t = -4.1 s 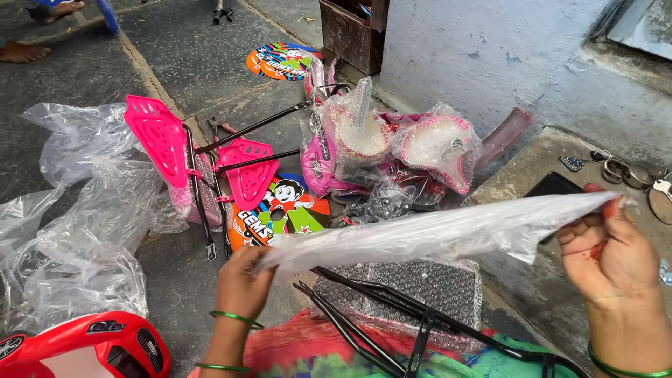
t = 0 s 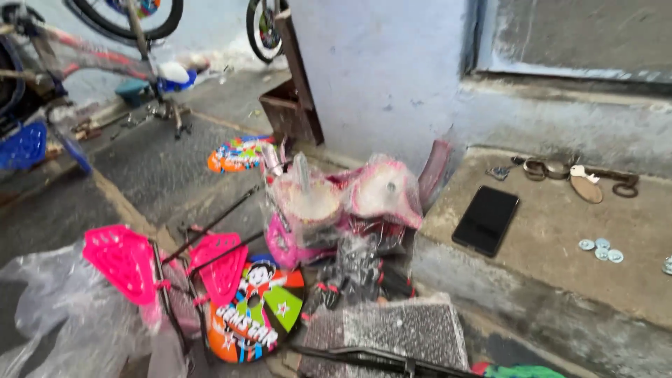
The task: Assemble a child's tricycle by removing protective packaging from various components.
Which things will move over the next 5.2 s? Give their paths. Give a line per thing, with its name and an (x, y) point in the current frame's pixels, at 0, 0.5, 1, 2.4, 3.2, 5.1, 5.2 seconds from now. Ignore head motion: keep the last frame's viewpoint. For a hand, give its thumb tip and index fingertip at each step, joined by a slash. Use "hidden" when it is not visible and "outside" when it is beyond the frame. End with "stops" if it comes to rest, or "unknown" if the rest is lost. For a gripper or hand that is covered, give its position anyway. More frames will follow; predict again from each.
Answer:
black tubular metal carrier frame: (404, 363) (404, 363) (386, 322) (173, 296) (259, 302) (261, 337) (261, 337)
bubble-wrapped black and pink seat pad: (383, 336) (383, 336) (383, 336) (387, 320) (463, 207) (414, 318) (415, 319)

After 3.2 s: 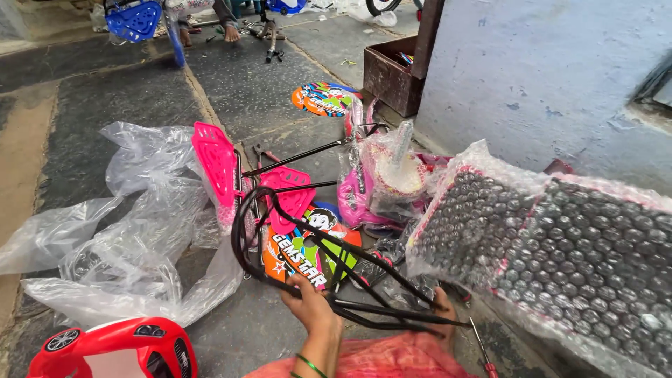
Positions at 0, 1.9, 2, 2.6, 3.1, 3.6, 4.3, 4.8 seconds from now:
black tubular metal carrier frame: (326, 271) (323, 299) stops
bubble-wrapped black and pink seat pad: (546, 247) (490, 348) (467, 343) (432, 334) (413, 323) (419, 320) (427, 314) (426, 311)
left hand: (295, 274)/(296, 277) (374, 332)/(376, 306) (368, 331)/(365, 311) (370, 336)/(364, 295) (413, 343)/(388, 282) (409, 338)/(393, 282) (419, 337)/(402, 289) (407, 342)/(393, 288)

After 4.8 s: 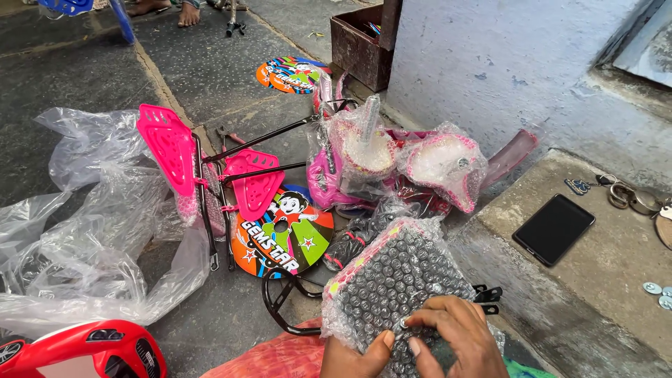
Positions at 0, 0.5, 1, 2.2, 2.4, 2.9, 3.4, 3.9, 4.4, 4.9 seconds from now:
bubble-wrapped black and pink seat pad: (404, 305) (406, 306) (398, 315) (399, 321) (397, 319) (390, 307) (396, 309) (400, 309) (397, 333) (371, 330)
left hand: (385, 339)/(369, 281) (386, 320)/(371, 286) (376, 327)/(353, 285) (374, 335)/(354, 281) (364, 318)/(293, 275) (402, 315)/(398, 306) (395, 312)/(387, 309) (403, 313)/(392, 310) (383, 335)/(349, 254) (360, 322)/(346, 279)
right hand: (416, 338)/(415, 321) (409, 343)/(413, 321) (430, 301)/(429, 291) (434, 299)/(438, 262) (424, 299)/(428, 258) (418, 301)/(423, 261) (419, 307)/(429, 271) (421, 310)/(433, 282) (406, 322)/(409, 295) (397, 328)/(392, 308)

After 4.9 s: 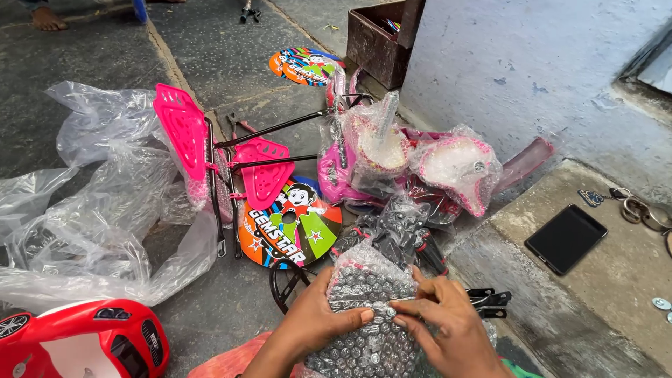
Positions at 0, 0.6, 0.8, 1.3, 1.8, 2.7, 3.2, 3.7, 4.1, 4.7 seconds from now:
left hand: (369, 315)/(354, 272) (378, 318)/(341, 267) (380, 318)/(351, 268) (373, 313)/(355, 271) (379, 317)/(349, 273) (373, 313)/(362, 273) (359, 294)/(365, 280) (356, 291)/(362, 276) stops
right hand: (404, 323)/(400, 304) (406, 303)/(413, 294) (403, 297)/(409, 286) (403, 319)/(408, 298) (412, 315)/(414, 304) (399, 320)/(414, 299) (402, 316)/(414, 292) (399, 310)/(412, 290) (398, 313)/(409, 292) (394, 314)/(404, 293)

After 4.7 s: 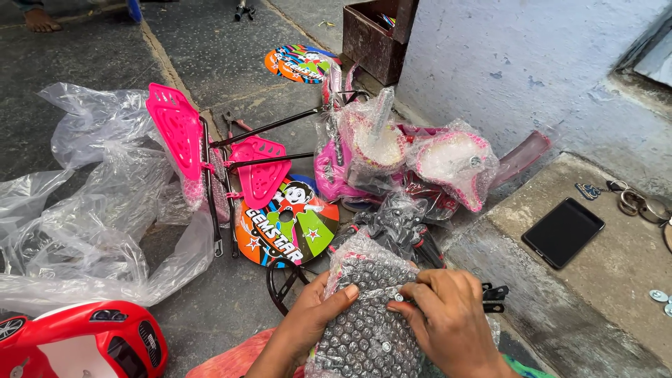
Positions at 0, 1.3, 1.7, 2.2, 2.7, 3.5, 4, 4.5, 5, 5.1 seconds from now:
bubble-wrapped black and pink seat pad: (380, 313) (391, 312) (391, 312) (393, 314) (376, 317) (405, 315) (409, 320) (416, 334) (426, 339) (428, 332)
left hand: (353, 289)/(359, 270) (348, 278)/(356, 263) (347, 277)/(356, 264) (349, 280)/(357, 263) (319, 265)/(330, 259) (263, 258)/(312, 253) (371, 313)/(376, 303) (353, 310)/(370, 296) (411, 367)/(405, 333) (414, 367)/(405, 329)
right hand: (394, 311)/(404, 290) (380, 352)/(385, 330) (378, 352)/(384, 329) (383, 352)/(381, 335) (467, 281)/(456, 271) (477, 332)/(447, 317) (482, 373)/(459, 341) (474, 352)/(447, 338) (470, 337)/(446, 321) (473, 351)/(453, 323)

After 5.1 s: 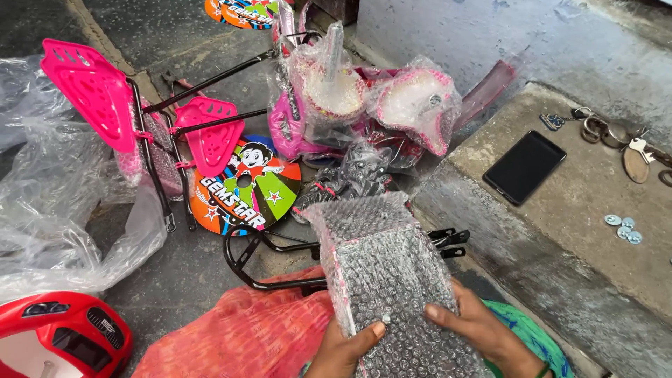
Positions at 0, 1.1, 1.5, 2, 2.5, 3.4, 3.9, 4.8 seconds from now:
left hand: (378, 325)/(371, 288) (390, 333)/(382, 299) (387, 322)/(376, 290) (387, 328)/(385, 303) (382, 330)/(386, 316) (377, 324)/(384, 307) (378, 324)/(386, 304) (375, 323)/(379, 303)
right hand: (436, 302)/(420, 276) (402, 325)/(402, 310) (406, 322)/(405, 311) (401, 333)/(404, 317) (396, 335)/(391, 322) (399, 331)/(397, 313) (406, 340)/(389, 314) (395, 334)/(402, 310)

